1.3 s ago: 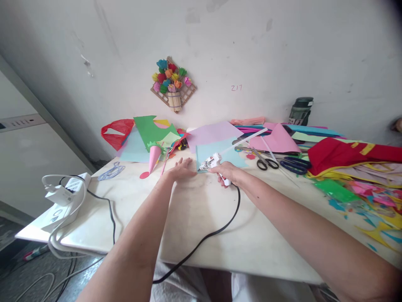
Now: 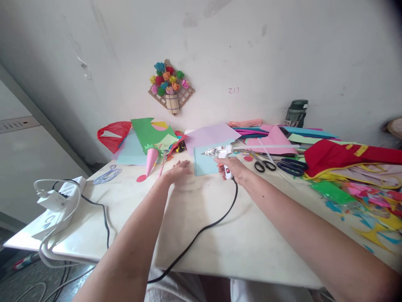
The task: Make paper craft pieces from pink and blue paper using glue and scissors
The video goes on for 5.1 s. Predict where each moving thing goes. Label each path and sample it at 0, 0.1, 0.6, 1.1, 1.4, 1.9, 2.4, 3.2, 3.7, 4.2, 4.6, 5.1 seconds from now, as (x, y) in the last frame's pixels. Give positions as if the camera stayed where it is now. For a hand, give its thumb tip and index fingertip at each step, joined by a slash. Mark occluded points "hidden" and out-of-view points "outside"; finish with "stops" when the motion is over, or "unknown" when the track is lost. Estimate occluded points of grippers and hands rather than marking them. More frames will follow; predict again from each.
white hot glue gun: (222, 153) (223, 150) (216, 149) stops
left hand: (190, 172)/(190, 163) (187, 171)/(189, 164) (193, 167)/(192, 164) (193, 167)/(193, 163) (195, 166)/(194, 163) (193, 166)/(194, 163) (193, 166)/(195, 163) (195, 167)/(197, 162) (196, 169)/(199, 164) (197, 169)/(198, 164) (198, 169)/(196, 160) (198, 170)/(196, 161)
right hand: (215, 160)/(219, 165) (216, 156)/(218, 158) (209, 154)/(210, 154) (209, 154)/(209, 154) stops

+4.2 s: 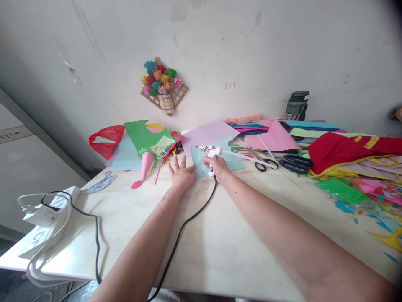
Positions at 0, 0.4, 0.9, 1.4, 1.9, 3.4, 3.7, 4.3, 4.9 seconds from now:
white hot glue gun: (211, 152) (211, 152) (211, 152) (210, 151) (211, 152) (202, 152) stops
light blue paper sheet with rolled edge: (201, 163) (201, 163) (201, 163) (228, 162) (228, 162) (222, 157) (222, 156) (224, 159) (224, 159)
left hand: (194, 172)/(196, 166) (196, 172)/(193, 163) (196, 173)/(193, 163) (197, 173)/(189, 163) (198, 174)/(195, 165) (195, 177)/(193, 156) (190, 164)/(195, 158) (190, 159)/(193, 154) (190, 156)/(194, 152)
right hand: (204, 158)/(204, 158) (203, 157)/(204, 158) (204, 157)/(204, 158) (201, 156)/(201, 156) (202, 156)/(203, 157) (195, 155)/(195, 156) stops

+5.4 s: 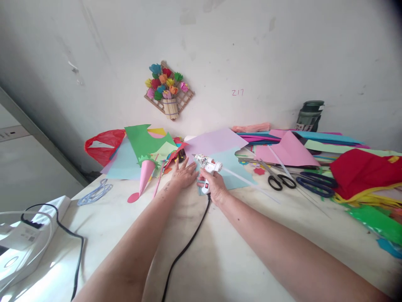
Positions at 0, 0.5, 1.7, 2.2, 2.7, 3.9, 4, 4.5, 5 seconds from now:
white hot glue gun: (209, 165) (211, 165) (226, 168) (225, 171) (232, 177) (214, 175) (212, 175) (142, 182) (98, 218)
left hand: (197, 172)/(199, 166) (195, 168)/(198, 163) (201, 189)/(200, 178) (201, 191)/(202, 181) (203, 194)/(204, 191) (210, 190)/(209, 186) (207, 187)/(206, 186) (158, 183)/(152, 186) (118, 215)/(112, 219)
right hand: (201, 169)/(201, 169) (201, 169)/(202, 170) (214, 164)/(215, 167) (213, 164)/(213, 168) (214, 167)/(213, 171) unknown

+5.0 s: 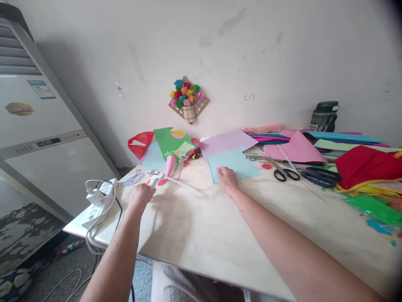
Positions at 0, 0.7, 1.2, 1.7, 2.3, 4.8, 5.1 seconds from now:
pink paper cone bouquet: (171, 164) (171, 164) (170, 162) (191, 147) (229, 151) (289, 143) (289, 143)
black-handled scissors: (281, 172) (281, 172) (281, 172) (281, 172) (281, 172) (276, 168) (254, 161)
left hand: (155, 190)/(150, 193) (164, 175)/(156, 177) (172, 170)/(168, 169) (188, 156)/(186, 156) (234, 166)/(229, 167) (221, 168)/(214, 164) (210, 174)/(205, 175)
right hand: (219, 169)/(217, 170) (214, 174)/(213, 176) (214, 176)/(213, 177) (212, 167)/(213, 167) (225, 153)/(225, 150) (276, 169)/(277, 164) (252, 163)/(254, 159)

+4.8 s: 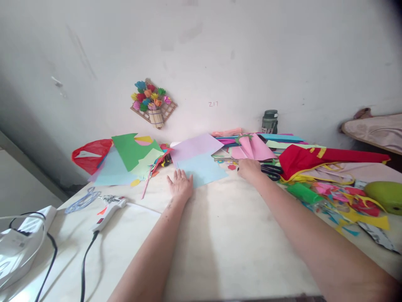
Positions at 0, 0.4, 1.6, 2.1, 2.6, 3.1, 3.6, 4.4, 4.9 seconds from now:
light blue paper sheet with rolled edge: (202, 170) (202, 170) (202, 168) (204, 168) (200, 165) (197, 163) (191, 164) stops
black-handled scissors: (239, 169) (220, 165) (197, 175) (197, 176) (197, 176) (198, 174) (202, 181) (198, 182) (197, 183)
left hand: (190, 175)/(184, 171) (179, 182)/(175, 183) (187, 179)/(184, 178) (150, 166)/(147, 164) unknown
right hand: (239, 170)/(239, 165) (218, 167)/(220, 163) (193, 177)/(196, 175) (194, 178)/(197, 177) (195, 178)/(197, 176) (193, 177)/(198, 173) (201, 181)/(202, 187) (197, 181)/(197, 188) (195, 181)/(197, 188)

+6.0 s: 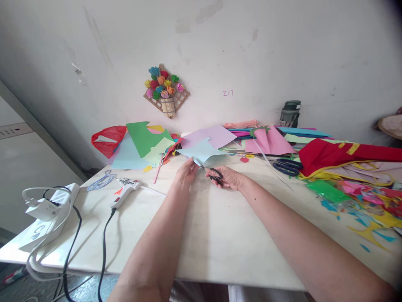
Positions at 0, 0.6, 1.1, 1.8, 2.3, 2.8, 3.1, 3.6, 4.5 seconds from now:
right hand: (207, 169)/(208, 178) (207, 173)/(208, 180) (207, 173)/(208, 180) (206, 175)/(208, 180) (207, 177)/(210, 181) (208, 175)/(209, 180) (207, 174)/(209, 179) (207, 176)/(211, 180) (210, 176)/(210, 182)

